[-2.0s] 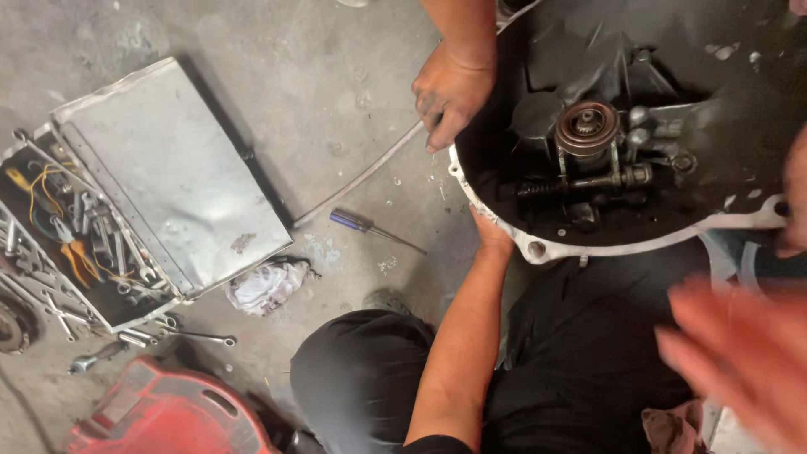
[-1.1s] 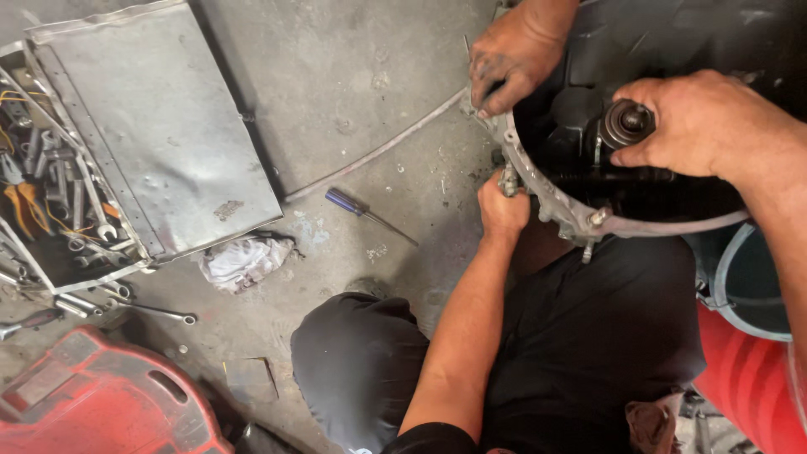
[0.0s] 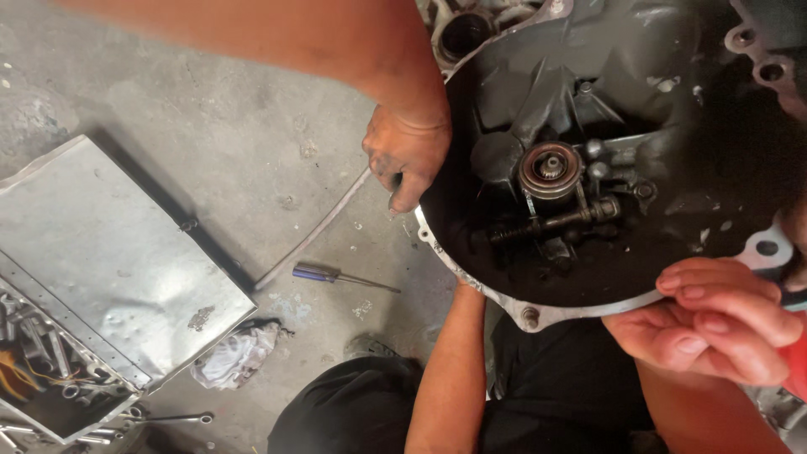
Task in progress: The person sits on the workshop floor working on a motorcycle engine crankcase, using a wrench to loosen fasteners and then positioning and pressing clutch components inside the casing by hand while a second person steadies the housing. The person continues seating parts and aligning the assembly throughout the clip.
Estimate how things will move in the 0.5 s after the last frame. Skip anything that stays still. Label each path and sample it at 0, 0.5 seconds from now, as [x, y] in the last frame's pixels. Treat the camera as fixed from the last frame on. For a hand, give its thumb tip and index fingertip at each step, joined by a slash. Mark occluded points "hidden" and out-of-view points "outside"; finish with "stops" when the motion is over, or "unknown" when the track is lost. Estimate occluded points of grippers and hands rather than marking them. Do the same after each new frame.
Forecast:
left hand: [482, 226]/[481, 206] [487, 226]/[498, 206]
right hand: [701, 346]/[715, 317] [692, 364]/[700, 327]

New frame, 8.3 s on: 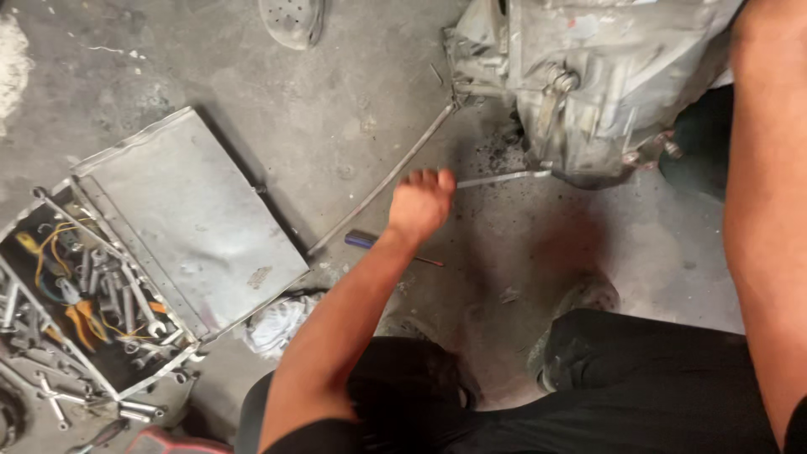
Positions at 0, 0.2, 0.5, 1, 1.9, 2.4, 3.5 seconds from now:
grey cast metal transmission housing: hidden hidden [622, 52] [627, 71] [573, 94] [600, 113] [573, 161]
silver combination wrench: [494, 180] [444, 226] [380, 284] stops
metal clutch release lever: [550, 107] [550, 107] [521, 145] [559, 145] [521, 195] [524, 210] hidden
left hand: [442, 193]/[440, 190] [450, 239]/[437, 200] [516, 178]/[503, 170] [554, 161]/[532, 165] [502, 219]/[490, 211] [447, 244]/[441, 231] [480, 223]/[477, 208]

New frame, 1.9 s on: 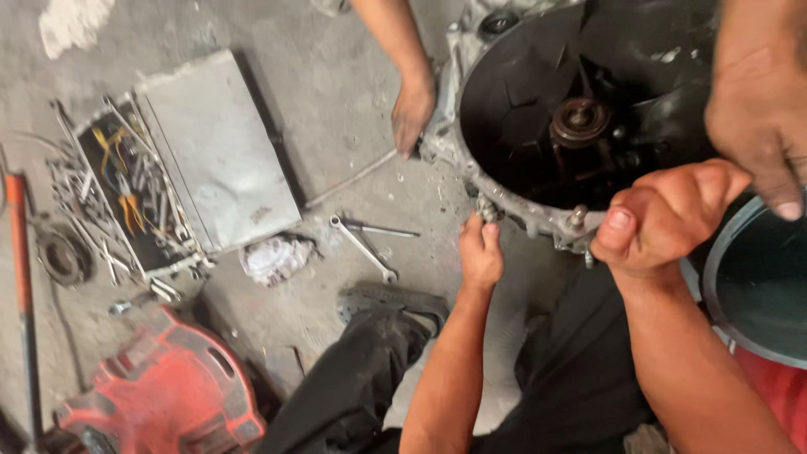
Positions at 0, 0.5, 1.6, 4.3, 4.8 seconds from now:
grey cast metal transmission housing: [586, 120] [609, 147] [574, 187] [573, 121] [570, 136]
metal clutch release lever: [487, 211] [488, 230] hidden [482, 154] [481, 166]
left hand: [495, 223]/[491, 211] [436, 232]/[440, 217] [467, 221]/[475, 205] [496, 149]/[478, 144] [481, 157]/[475, 159]
right hand: [608, 208]/[628, 217] [635, 242]/[630, 255] [562, 331]/[571, 320] [522, 151]/[575, 116] [538, 168]/[583, 134]

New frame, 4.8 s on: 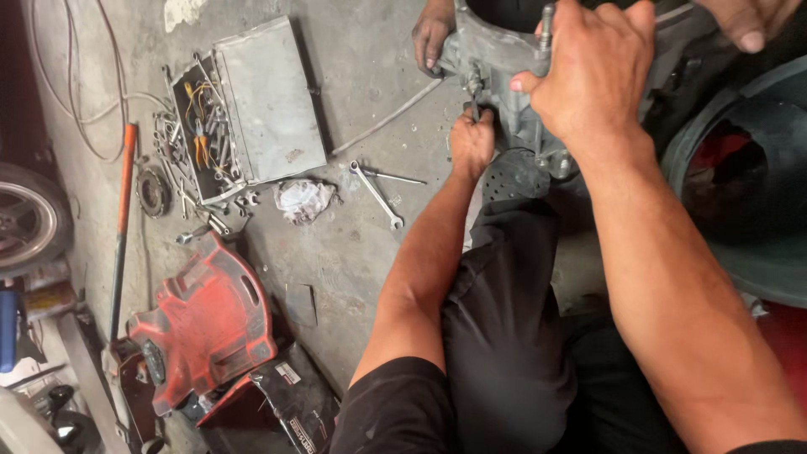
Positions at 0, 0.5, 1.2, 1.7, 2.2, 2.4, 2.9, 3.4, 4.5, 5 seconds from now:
grey cast metal transmission housing: [567, 69] [560, 56] [575, 59] [606, 40] [597, 44] [586, 58] [568, 63] [591, 56] [550, 94] [560, 94]
metal clutch release lever: [474, 97] [482, 103] [514, 118] [538, 105] [515, 90] [518, 90] [492, 122] [492, 122] [497, 126] [504, 121]
left hand: [489, 104]/[488, 111] [489, 126]/[479, 114] [467, 125]/[479, 116] [490, 106]/[498, 99] [517, 103]/[514, 107] [521, 110]/[521, 121] [453, 160]/[442, 146] [458, 139]/[452, 123] [487, 144]/[481, 138] [513, 133]/[496, 134]
right hand: [518, 86]/[556, 42] [537, 81]/[570, 49] [593, 68]/[640, 60] [659, 39]/[721, 33] [603, 18]/[649, 27] [607, 18]/[640, 24] [591, 49]/[642, 59] [631, 73]/[674, 85] [588, 59]/[604, 49] [600, 54]/[602, 57]

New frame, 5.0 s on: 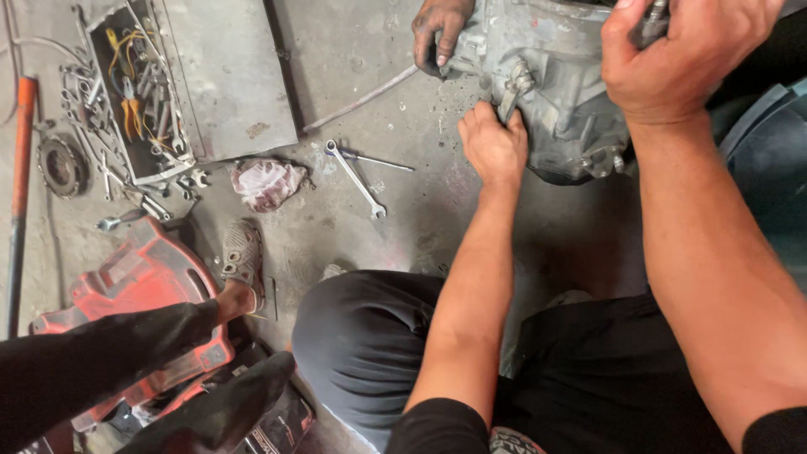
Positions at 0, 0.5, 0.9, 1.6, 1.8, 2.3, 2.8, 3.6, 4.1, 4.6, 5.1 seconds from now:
grey cast metal transmission housing: [580, 69] [569, 52] [624, 37] [655, 62] [650, 73] [656, 68] [641, 79] [642, 73] [639, 73] [622, 85] [599, 88]
round clutch release bearing: outside outside outside outside [629, 27] [645, 31] [643, 14] [638, 23] [633, 32] [628, 33] [608, 45]
metal clutch release lever: [511, 97] [501, 95] [506, 118] [524, 136] [523, 142] [525, 139] [520, 147] [520, 139] [518, 136] [508, 148] [493, 152]
left hand: [513, 113]/[494, 113] [509, 134]/[496, 136] [518, 131]/[485, 122] [543, 145]/[474, 115] [534, 139]/[472, 118] [535, 142]/[473, 118] [530, 153]/[471, 124] [531, 143]/[471, 118] [523, 139]/[471, 114] [509, 144]/[464, 124] [509, 164]/[458, 127]

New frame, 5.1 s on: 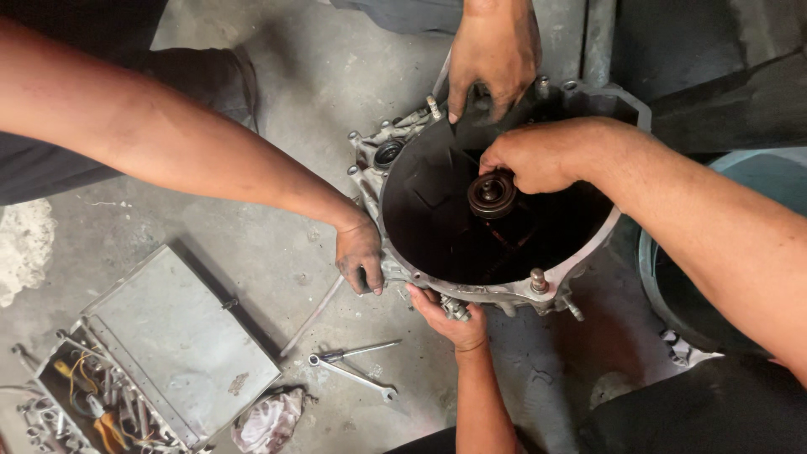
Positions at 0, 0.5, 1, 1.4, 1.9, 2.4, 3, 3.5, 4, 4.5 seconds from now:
metal clutch release lever: [451, 306] [444, 306] [452, 305] [462, 304] [461, 296] [455, 294] [441, 296] [450, 295] [452, 295] [465, 278]
left hand: [468, 294]/[408, 287] [464, 292]/[404, 286] [468, 288]/[406, 284] [460, 284]/[408, 284] [459, 281]/[412, 282] [467, 297]/[451, 290] [455, 295]/[443, 294] [465, 300]/[446, 294] [455, 306]/[443, 288] [413, 312]/[422, 286]
right hand: [523, 184]/[487, 185] [520, 195]/[492, 183] [503, 231]/[472, 198] [510, 222]/[468, 192] [505, 224]/[458, 178] [497, 229]/[459, 178] [495, 216]/[460, 198] [506, 217]/[472, 181] [496, 407]/[485, 401] [554, 258]/[551, 230]

